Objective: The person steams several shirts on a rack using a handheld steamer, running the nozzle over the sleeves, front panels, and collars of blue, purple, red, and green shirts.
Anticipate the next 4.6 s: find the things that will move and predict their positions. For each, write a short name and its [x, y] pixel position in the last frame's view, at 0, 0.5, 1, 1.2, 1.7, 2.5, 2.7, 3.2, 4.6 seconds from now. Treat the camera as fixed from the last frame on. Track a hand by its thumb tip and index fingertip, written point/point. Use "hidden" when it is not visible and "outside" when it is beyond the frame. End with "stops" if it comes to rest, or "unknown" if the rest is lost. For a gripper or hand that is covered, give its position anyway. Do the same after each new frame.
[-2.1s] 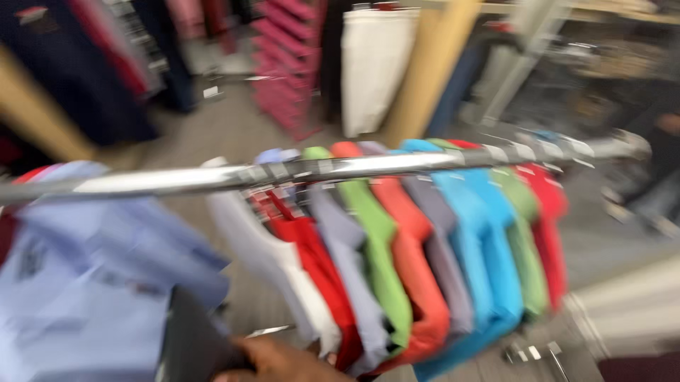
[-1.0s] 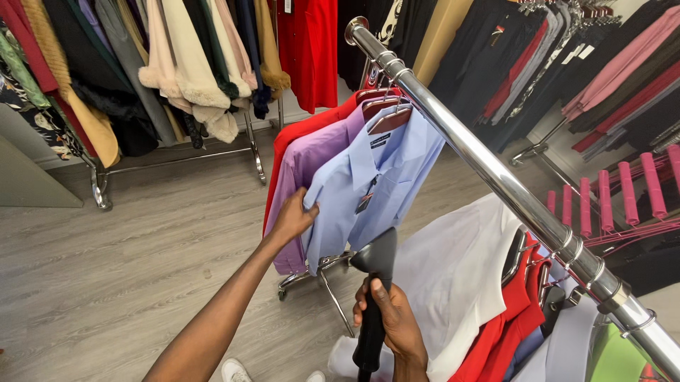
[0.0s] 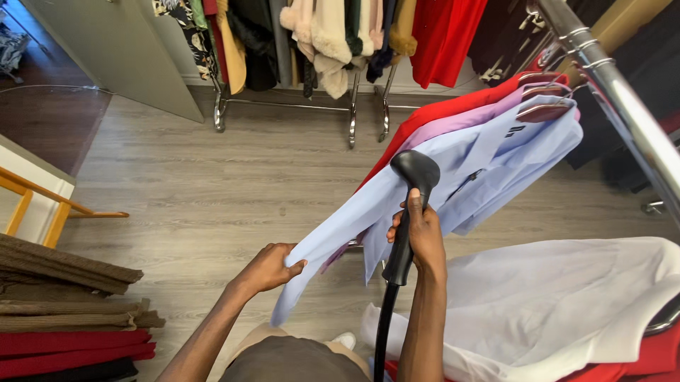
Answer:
black handheld steamer: [416, 193] [354, 203] [323, 227] [305, 235] [272, 255] [236, 284] [232, 291] [266, 265] [456, 185]
light blue dress shirt: [478, 175] [438, 181] [429, 196] [420, 198] [381, 195] [367, 201] [366, 201] [386, 193] [481, 153]
left hand: [302, 266]/[294, 269] [255, 274]/[243, 287] [240, 309]/[239, 308] [232, 300]/[233, 303] [210, 304]/[223, 299] [205, 300]/[215, 285] [203, 302]/[211, 284] [184, 320]/[196, 305] [294, 220]/[287, 208]
right hand: [414, 190]/[400, 207] [351, 197]/[342, 217] [315, 222]/[308, 243] [297, 231]/[292, 252] [262, 252]/[261, 277] [225, 285]/[235, 307] [219, 294]/[230, 315] [253, 265]/[261, 285] [442, 182]/[442, 194]

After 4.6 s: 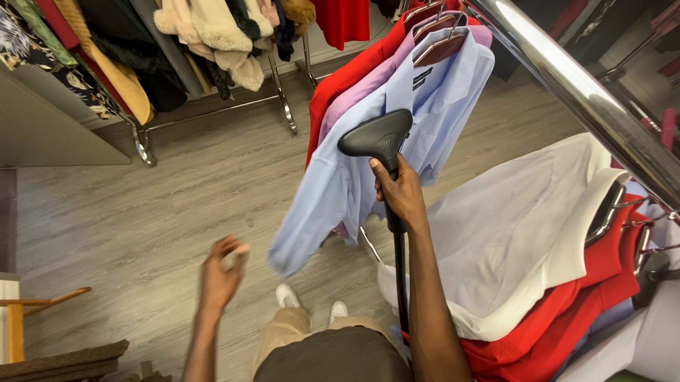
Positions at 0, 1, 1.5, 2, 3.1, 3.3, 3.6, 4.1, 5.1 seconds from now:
black handheld steamer: [387, 157] [354, 179] [341, 191] [324, 213] [316, 249] [314, 255] [339, 229] [402, 169] [495, 133]
light blue dress shirt: [398, 117] [394, 133] [382, 139] [382, 141] [369, 154] [369, 151] [371, 151] [370, 151] [407, 138]
left hand: [243, 249]/[233, 238] [304, 188]/[299, 182] [284, 212]/[282, 208] [273, 232]/[278, 231] [282, 244]/[276, 256] [277, 243]/[271, 238] [272, 232]/[272, 228] [275, 208]/[267, 203] [356, 93]/[384, 77]
right hand: [372, 160]/[377, 171] [345, 188]/[351, 191] [333, 201]/[339, 206] [318, 226]/[324, 230] [304, 271]/[313, 275] [310, 264]/[321, 270] [334, 244]/[339, 249] [386, 174]/[397, 180] [474, 135]/[482, 150]

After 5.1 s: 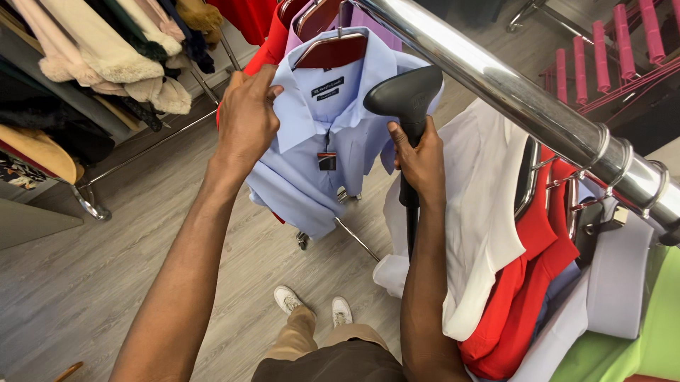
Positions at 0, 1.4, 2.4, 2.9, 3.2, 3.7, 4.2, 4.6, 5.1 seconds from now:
black handheld steamer: [410, 115] [389, 139] [356, 171] [362, 181] [385, 151] [423, 133] [443, 176] [437, 205] [430, 210]
light blue dress shirt: [324, 143] [302, 134] [290, 144] [307, 128] [304, 117] [299, 125] [325, 161] [325, 160] [327, 154]
left hand: [256, 110]/[279, 86] [378, 93]/[360, 68] [340, 130]/[364, 105] [345, 139]/[357, 123] [342, 117]/[357, 97] [337, 118]/[347, 110] [425, 167]/[406, 159] [400, 169]/[408, 178] [372, 226]/[385, 235]
right hand: [389, 122]/[404, 133] [374, 146]/[388, 152] [346, 180]/[358, 184] [351, 183]/[362, 190] [371, 156]/[384, 166] [404, 137]/[415, 145] [425, 176]/[427, 182] [416, 205]/[425, 201] [408, 211]/[416, 215]

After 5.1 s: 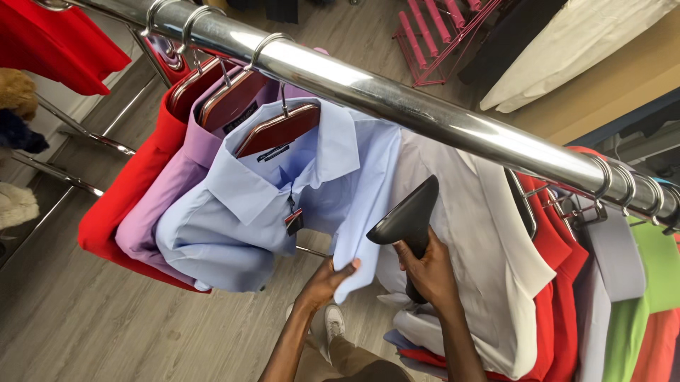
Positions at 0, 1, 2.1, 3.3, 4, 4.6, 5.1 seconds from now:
black handheld steamer: [413, 229] [394, 237] [396, 338] [374, 307] [389, 303] [405, 335] [420, 328]
light blue dress shirt: [271, 207] [277, 201] [275, 203] [267, 185] [281, 216] [339, 187] [400, 212]
left hand: [358, 264]/[368, 262] [403, 333]/[408, 319] outside/[391, 373] outside [284, 295]/[292, 283] [361, 262]/[350, 226] [451, 297]/[457, 273]
right hand: [395, 241]/[400, 238] [382, 250]/[407, 251] [393, 355]/[411, 348] [366, 322]/[384, 322] [378, 314]/[382, 316] [409, 363]/[406, 312] unknown

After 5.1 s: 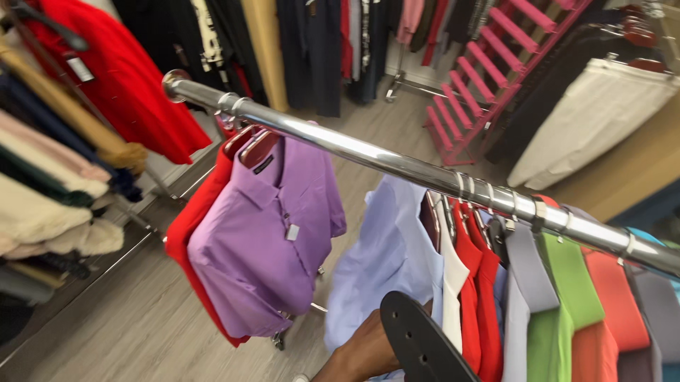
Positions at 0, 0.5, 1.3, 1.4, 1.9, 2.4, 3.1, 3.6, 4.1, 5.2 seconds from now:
black handheld steamer: [371, 346] [382, 337] [315, 306] [286, 287] [230, 326] [212, 381] outside outside outside [267, 242]
light blue dress shirt: [388, 260] [405, 251] stops
purple dress shirt: [271, 239] [286, 232] [277, 226] [268, 211] [276, 226] [291, 221] [281, 230] [280, 229] [286, 216] [276, 204]
left hand: [395, 314]/[401, 293] [250, 261]/[219, 255] outside outside outside outside outside outside outside outside

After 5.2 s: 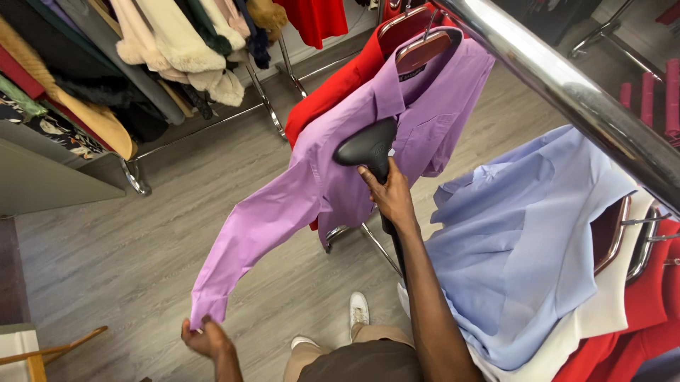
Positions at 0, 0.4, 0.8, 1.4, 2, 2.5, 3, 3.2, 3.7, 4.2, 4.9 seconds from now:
black handheld steamer: [375, 158] [376, 156] [366, 163] [352, 171] [343, 201] [343, 225] [343, 248] [342, 256] [344, 255] [371, 184] [433, 133]
purple dress shirt: [388, 122] [392, 130] [380, 126] [383, 145] [382, 159] [386, 157] [387, 159] [389, 160] [387, 159] [377, 145] [403, 138]
left hand: [201, 316]/[184, 319] [367, 220]/[357, 209] [331, 184]/[324, 197] [351, 253]/[342, 250] [370, 285]/[364, 277] [358, 286]/[359, 284] [344, 283]/[351, 283] [329, 284]/[336, 286] [319, 295]/[318, 295] [315, 306]/[314, 306] [372, 120]/[377, 110]
right hand: [360, 169]/[371, 171] [360, 167]/[371, 171] [354, 175]/[367, 174] [342, 180]/[358, 183] [339, 212]/[354, 213] [335, 234]/[354, 235] [335, 261]/[355, 262] [337, 268]/[354, 271] [342, 268]/[355, 274] [360, 193]/[376, 198] [414, 140]/[430, 148]

